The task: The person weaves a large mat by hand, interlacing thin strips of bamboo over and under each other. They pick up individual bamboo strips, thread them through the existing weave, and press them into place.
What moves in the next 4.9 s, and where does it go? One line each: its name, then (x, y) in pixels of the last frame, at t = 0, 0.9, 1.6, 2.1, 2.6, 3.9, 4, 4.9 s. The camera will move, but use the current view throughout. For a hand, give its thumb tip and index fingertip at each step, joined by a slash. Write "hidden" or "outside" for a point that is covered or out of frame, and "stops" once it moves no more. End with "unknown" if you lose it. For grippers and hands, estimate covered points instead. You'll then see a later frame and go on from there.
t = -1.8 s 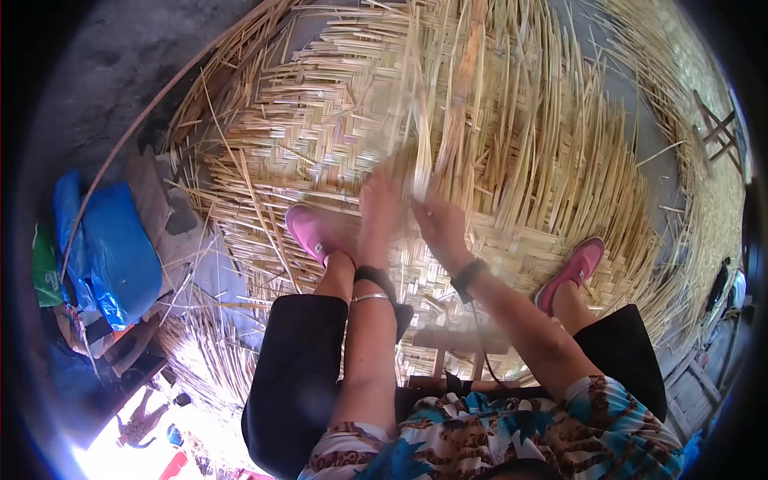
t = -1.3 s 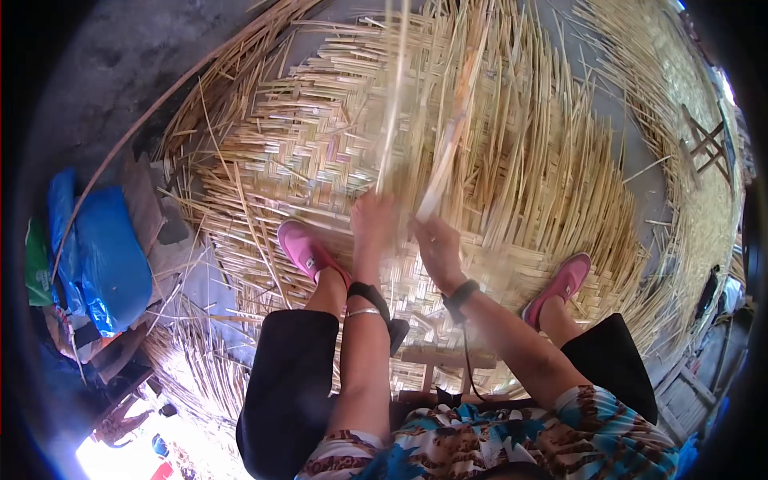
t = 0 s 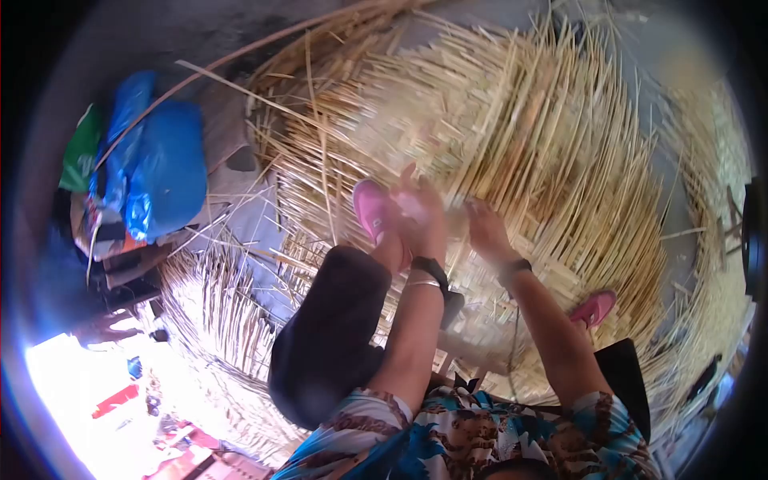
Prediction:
long flat bamboo strip: (325, 180) (325, 180) (344, 213) (234, 238) (449, 371) (683, 231) (657, 238) (700, 229)
left hand: (426, 176)/(414, 166) (155, 330)/(159, 321) (357, 274)/(355, 278) (229, 301)/(232, 300) outside (619, 415)/(617, 410) (610, 437)/(609, 435) (610, 433)/(604, 426)
right hand: (475, 226)/(466, 207) (607, 344)/(613, 304) (582, 387)/(583, 353) (595, 460)/(607, 433) (562, 459)/(570, 468) unknown

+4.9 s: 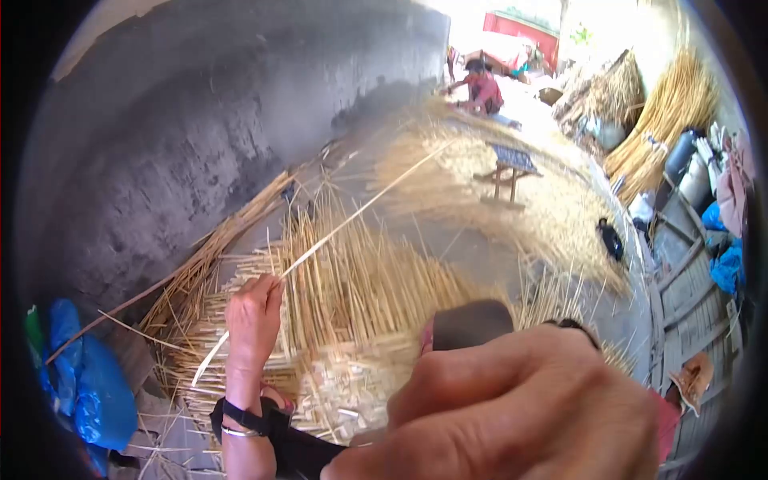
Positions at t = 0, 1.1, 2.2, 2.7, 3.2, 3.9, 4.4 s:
long flat bamboo strip: (330, 234) (345, 289) (315, 291) (344, 298) (353, 277) (371, 264) (365, 279)
left hand: (279, 287)/(276, 289) (335, 295)/(333, 286) (339, 301)/(334, 299) (333, 304)/(336, 307) (339, 299)/(340, 303) (341, 286)/(339, 290) (331, 300)/(341, 306)
right hand: outside (369, 264)/(362, 271) (369, 268)/(364, 273) (382, 260)/(377, 263) (391, 245)/(384, 243) (377, 255)/(374, 261) (377, 258)/(377, 264)

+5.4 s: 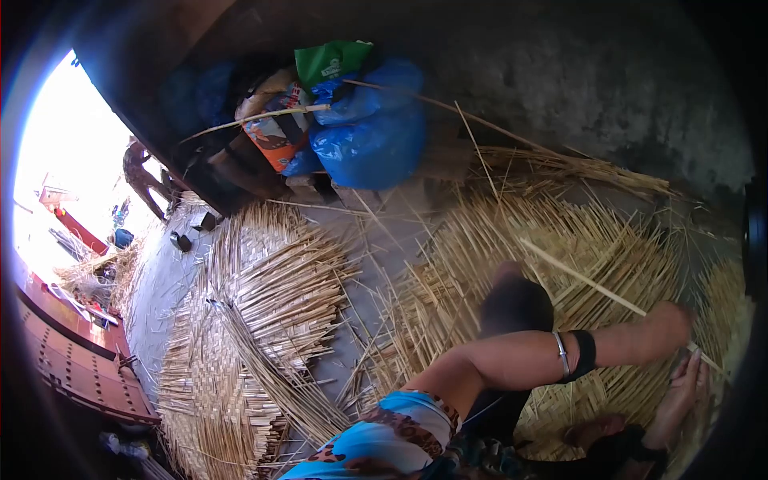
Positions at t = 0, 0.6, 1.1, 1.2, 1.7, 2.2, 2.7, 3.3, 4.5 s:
long flat bamboo strip: (654, 319) (684, 346) (667, 345) (666, 336) (683, 345) (681, 330) (678, 348) (679, 340) (659, 336)
left hand: (675, 343)/(675, 334) (678, 352)/(676, 343) (675, 347)/(676, 338) (675, 338)/(676, 332) (672, 337)/(668, 332) (673, 324)/(666, 325) (679, 344)/(670, 346) (671, 341)/(663, 338) (677, 342)/(672, 342)
right hand: (698, 354)/(692, 352) (699, 361)/(699, 350) (696, 361)/(693, 360) (694, 352)/(693, 347) (705, 350)/(704, 346) (711, 352)/(708, 349) (695, 353)/(688, 349) (692, 343)/(682, 342) (686, 345)/(682, 344)

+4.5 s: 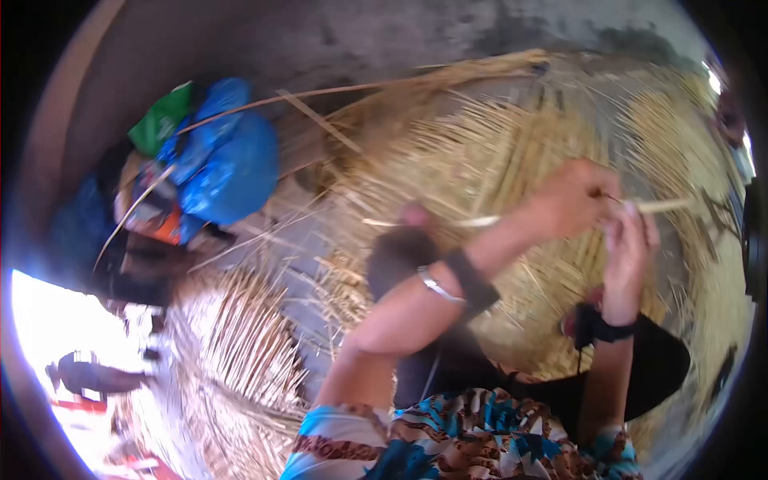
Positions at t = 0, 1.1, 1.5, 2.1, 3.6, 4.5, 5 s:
long flat bamboo strip: (588, 210) (568, 173) (496, 120) (480, 204) (465, 195) (447, 193) (474, 207)
left hand: (615, 209)/(609, 211) (545, 183)/(545, 181) (371, 157)/(377, 144) (452, 195)/(453, 196) (459, 205)/(461, 203) (478, 203)/(484, 200) (467, 204)/(462, 203)
right hand: (631, 205)/(625, 205) (643, 153)/(642, 134) (619, 78)/(608, 72) (530, 195)/(527, 189) (519, 196)/(513, 192) (508, 209)/(506, 201) (531, 213)/(530, 219)

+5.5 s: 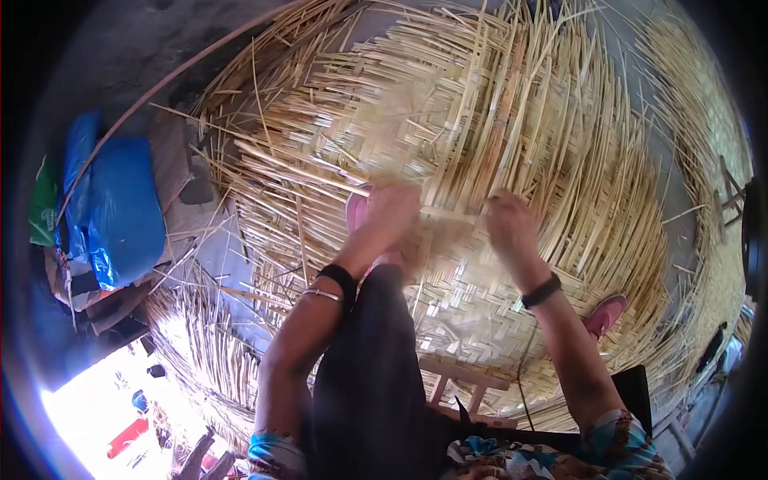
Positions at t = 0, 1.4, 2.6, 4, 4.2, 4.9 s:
long flat bamboo strip: (426, 211) (458, 212) (425, 201) (445, 260) hidden hidden
left hand: (415, 207)/(410, 201) (443, 206)/(441, 193) (421, 186)/(418, 183) (293, 304)/(293, 306) (343, 321)/(337, 317) (340, 326)/(335, 321)
right hand: (482, 214)/(488, 208) (476, 207)/(482, 199) (465, 212)/(468, 203) (549, 283)/(550, 260) (587, 359)/(594, 334) unknown

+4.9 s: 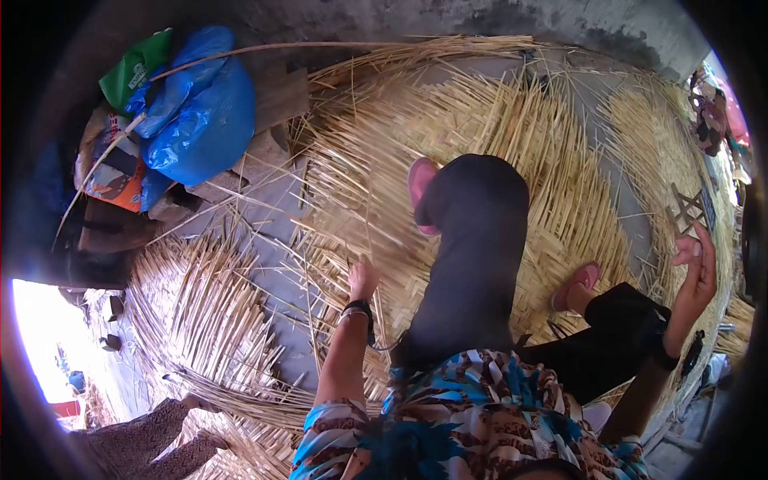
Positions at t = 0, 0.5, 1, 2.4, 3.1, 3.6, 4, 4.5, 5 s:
thin pale bamboo strip: (368, 216) (366, 237) (363, 253) (587, 196) (685, 258) (681, 276) (612, 219) (568, 258) (543, 273)
left hand: (379, 265)/(372, 264) (330, 258)/(335, 259) (374, 304)/(368, 302) (580, 227)/(577, 219) (666, 233)/(658, 223) (663, 237)/(660, 232) (588, 218)/(588, 220) (535, 232)/(535, 233) (514, 248)/(514, 249)
right hand: (697, 246)/(695, 223) (694, 261)/(693, 237) (666, 243)/(663, 220) (683, 239)/(671, 225) (724, 334)/(726, 322) (707, 365)/(708, 357) (624, 339)/(619, 343) (592, 340)/(591, 342) (687, 297)/(684, 296)

